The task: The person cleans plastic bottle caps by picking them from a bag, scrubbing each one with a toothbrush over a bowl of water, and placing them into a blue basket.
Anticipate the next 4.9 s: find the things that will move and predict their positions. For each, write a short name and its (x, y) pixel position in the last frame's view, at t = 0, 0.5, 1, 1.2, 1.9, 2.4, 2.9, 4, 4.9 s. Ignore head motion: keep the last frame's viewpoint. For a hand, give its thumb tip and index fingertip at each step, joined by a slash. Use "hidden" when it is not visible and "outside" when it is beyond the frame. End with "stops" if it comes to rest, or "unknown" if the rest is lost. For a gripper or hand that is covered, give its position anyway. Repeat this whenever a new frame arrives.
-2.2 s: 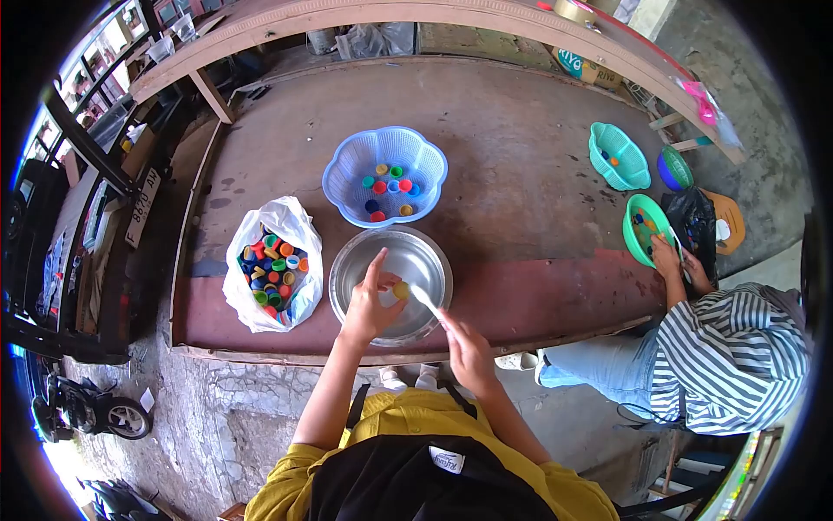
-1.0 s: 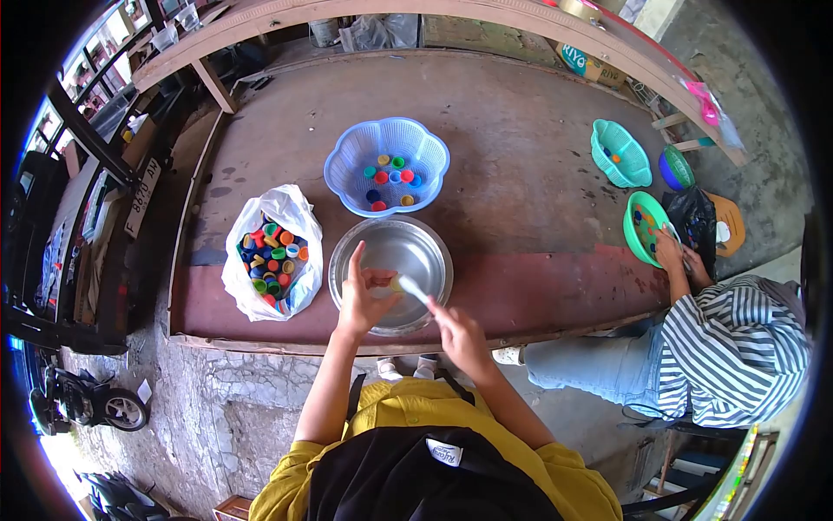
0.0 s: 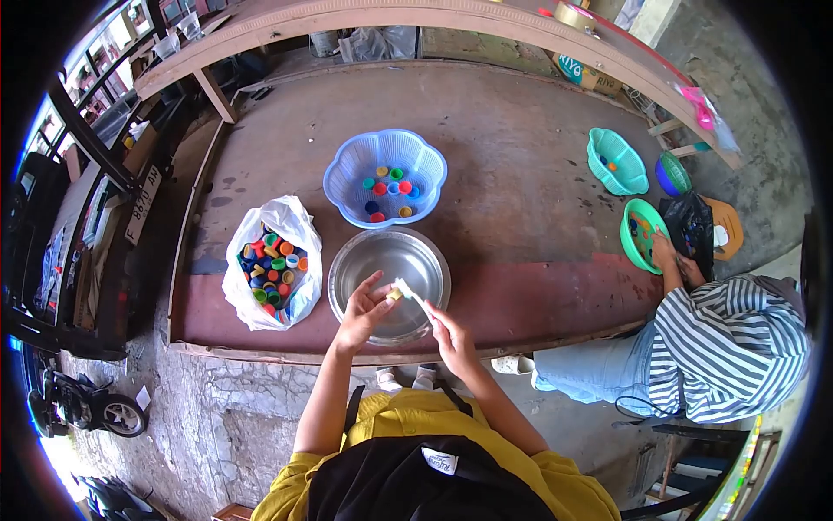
white toothbrush: (415, 297) (423, 289) (423, 291) (419, 291) (421, 313) (420, 296) (416, 308) (427, 284) (424, 275)
yellow bottle cap: (394, 293) (398, 289) (397, 287) (394, 288) (394, 295) (398, 295) (390, 302) (399, 288) (395, 272)
left hand: (389, 299)/(379, 271) (391, 296)/(382, 271) (392, 294)/(385, 271) (394, 295)/(383, 268) (394, 306)/(383, 282) (395, 303)/(396, 297) (384, 294)/(394, 299) (392, 298)/(396, 296) (383, 274)/(399, 268)
right hand: (437, 316)/(431, 297) (438, 314)/(434, 291) (439, 312)/(432, 295) (439, 316)/(433, 297) (442, 338)/(435, 317) (443, 325)/(431, 300) (432, 332)/(426, 306) (443, 312)/(436, 290) (439, 299)/(431, 271)

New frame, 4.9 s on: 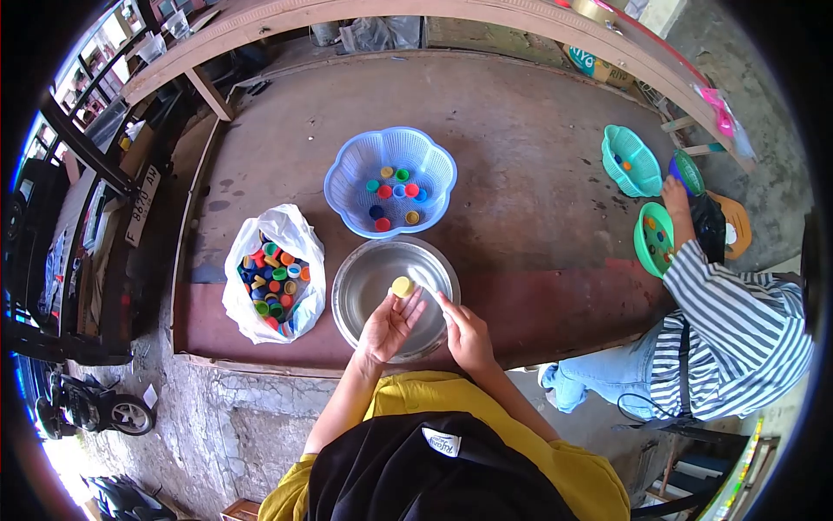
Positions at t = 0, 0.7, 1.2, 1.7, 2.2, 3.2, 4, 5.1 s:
white toothbrush: (433, 294) (420, 299) (429, 299) (440, 295) (429, 299) (447, 323) (476, 359) (466, 357)
yellow bottle cap: (402, 287) (398, 290) (407, 301) (376, 199) stops
white bottle cap with blue inside: (294, 270) (294, 270) (294, 270) (294, 270) (294, 270) (371, 303) (401, 299) (399, 280)
left hand: (389, 291)/(406, 283) (382, 294)/(396, 288) (391, 297)/(398, 299) (379, 183)/(380, 183) (286, 286)/(285, 272) (373, 315)/(369, 295) (399, 314)/(403, 292) (404, 292)/(404, 265)
right hand: (448, 319)/(440, 291) (445, 323)/(432, 297) (449, 323)/(439, 301) (453, 319)/(447, 298) (449, 323)/(441, 303) (463, 349)/(459, 329) (485, 386)/(486, 367) (476, 382)/(476, 364)

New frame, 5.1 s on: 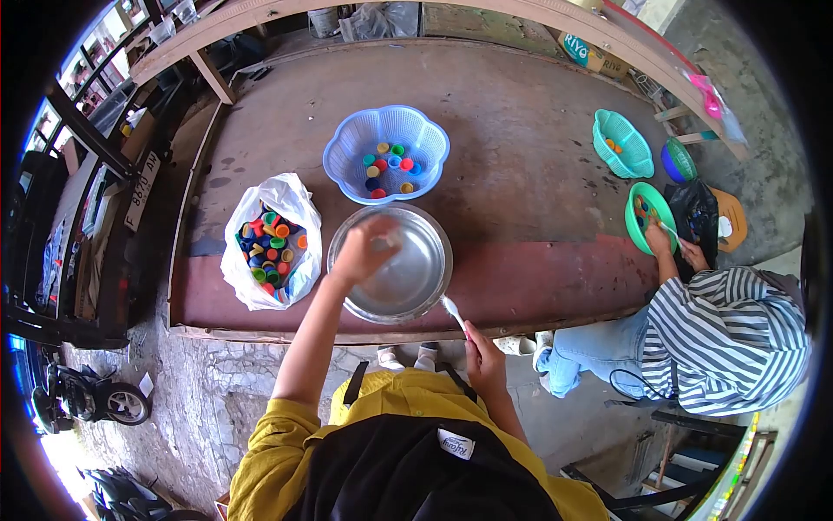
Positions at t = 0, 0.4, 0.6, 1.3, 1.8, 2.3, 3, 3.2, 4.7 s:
white toothbrush: (457, 315) (457, 313) (457, 314) (408, 286) (425, 267) (432, 276) (407, 269) (407, 267) (425, 268)
white bottle cap with blue inside: (392, 240) (397, 234) (392, 262) (392, 267) (394, 268) (396, 265) stops
left hand: (397, 250)/(397, 225) (400, 250)/(398, 212) (397, 272)/(395, 234) (391, 282)/(368, 256) (397, 281)/(369, 260) (400, 278)/(373, 259) (402, 276)/(377, 256) (403, 279)/(378, 258) (398, 273)/(373, 255)
right hand: (468, 342)/(468, 322) (469, 340)/(468, 320) (469, 339)/(468, 318) (431, 316)/(416, 287) (444, 293)/(433, 267) (444, 296)/(433, 269) (435, 294)/(419, 269) (434, 295)/(418, 268) (441, 292)/(433, 273)

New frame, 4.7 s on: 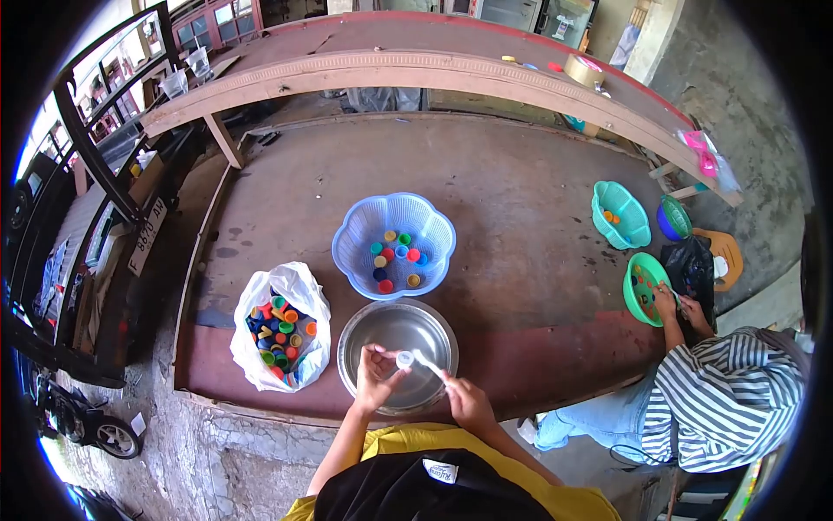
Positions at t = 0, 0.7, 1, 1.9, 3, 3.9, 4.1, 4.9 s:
left hand: (407, 370)/(383, 352) (412, 377)/(392, 353) (408, 372)/(390, 342) (395, 357)/(400, 346) (395, 355)/(400, 338) (396, 372)/(398, 365) stops

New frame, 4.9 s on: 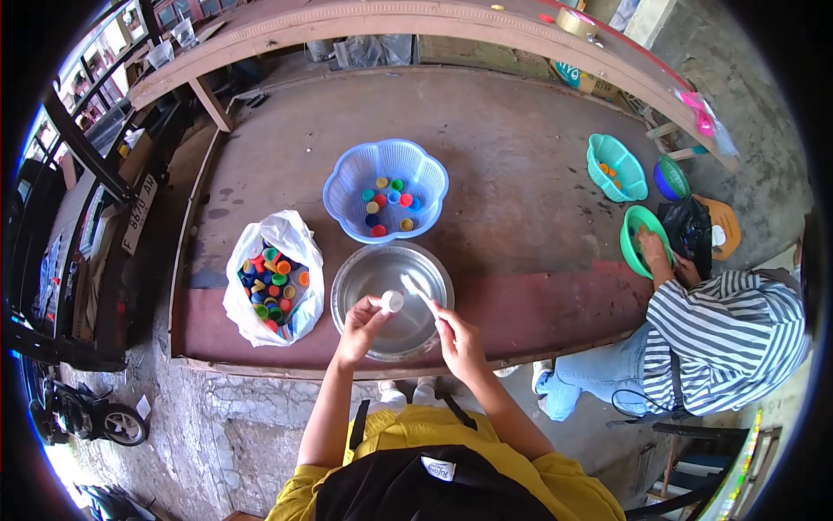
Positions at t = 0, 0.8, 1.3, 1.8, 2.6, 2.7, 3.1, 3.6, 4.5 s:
white toothbrush: (420, 294) (406, 310) (411, 306) (416, 294) (426, 308) (423, 321) (426, 325) (425, 323) (450, 329)
white bottle cap with blue inside: (392, 301) (390, 292) (391, 290) (391, 291) (388, 302) (379, 288) (392, 219) (391, 208) (391, 208)
green bottle cap: (280, 279) (280, 279) (280, 279) (280, 279) (280, 279) (280, 279) (280, 279) (280, 279) (388, 296)
left hand: (385, 311)/(388, 306) (384, 302)/(396, 290) (384, 299)/(397, 287) (388, 300)/(393, 293) (384, 309)/(385, 306) (378, 295)/(375, 292) (394, 242)/(385, 219) (279, 287)/(272, 276) (391, 309)/(391, 289)
right hand: (435, 322)/(430, 304) (424, 339)/(415, 316) (435, 333)/(423, 311) (442, 322)/(426, 302) (443, 331)/(435, 314) (438, 343)/(431, 324) (442, 350)/(437, 330) (440, 349)/(435, 328) (459, 359)/(461, 342)

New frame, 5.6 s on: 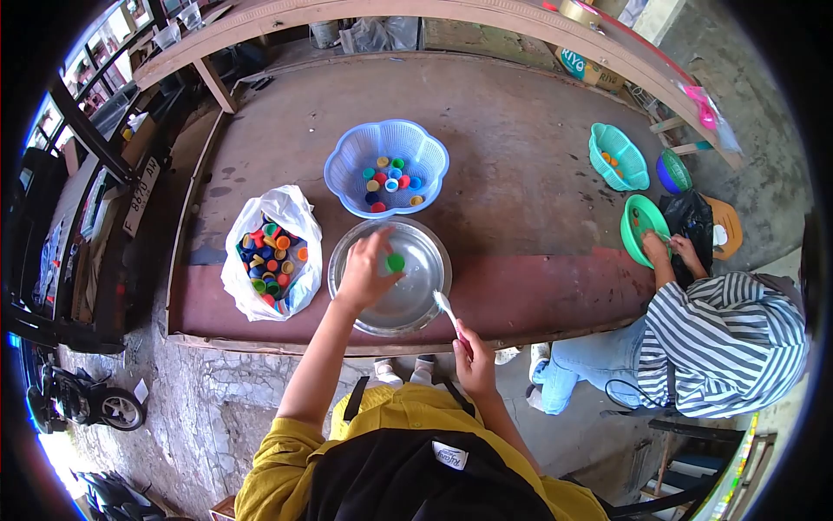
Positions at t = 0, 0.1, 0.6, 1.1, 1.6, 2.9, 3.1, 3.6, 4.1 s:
white toothbrush: (449, 311) (447, 308) (451, 299) (421, 284) (405, 289) (409, 287) (431, 283) (417, 280) (419, 283)
green bottle cap: (394, 262) (390, 273) (396, 267) (403, 278) (400, 278) (397, 274) (394, 272) (396, 277) (399, 279)
left hand: (399, 274)/(392, 227) (391, 284)/(391, 238) (400, 280)/(386, 237) (406, 292)/(377, 248) (404, 293)/(369, 248) (402, 287)/(369, 249) (400, 287)/(372, 253) (396, 286)/(384, 262) (387, 284)/(388, 268)
right hand: (456, 342)/(458, 322) (455, 340)/(457, 319) (459, 331)/(460, 310) (433, 310)/(429, 287) (427, 312)/(414, 293) (437, 309)/(429, 286) (439, 303)/(434, 285) (433, 309)/(426, 291) (435, 309)/(429, 291)

